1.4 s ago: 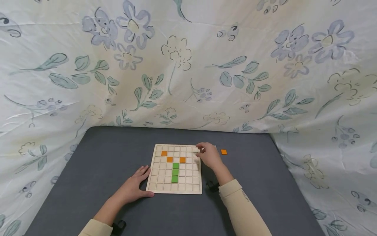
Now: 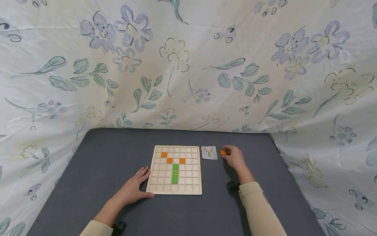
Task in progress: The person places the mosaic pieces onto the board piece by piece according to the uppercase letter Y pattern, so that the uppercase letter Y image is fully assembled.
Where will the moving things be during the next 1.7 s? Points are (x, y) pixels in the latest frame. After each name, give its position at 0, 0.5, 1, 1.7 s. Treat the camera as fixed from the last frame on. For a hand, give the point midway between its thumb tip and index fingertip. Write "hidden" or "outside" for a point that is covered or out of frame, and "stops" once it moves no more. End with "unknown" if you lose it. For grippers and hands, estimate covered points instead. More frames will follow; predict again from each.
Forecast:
orange square mosaic tile: (223, 153) (221, 153) (211, 151) (196, 153)
right hand: (224, 152) (222, 154) (212, 151) (197, 154)

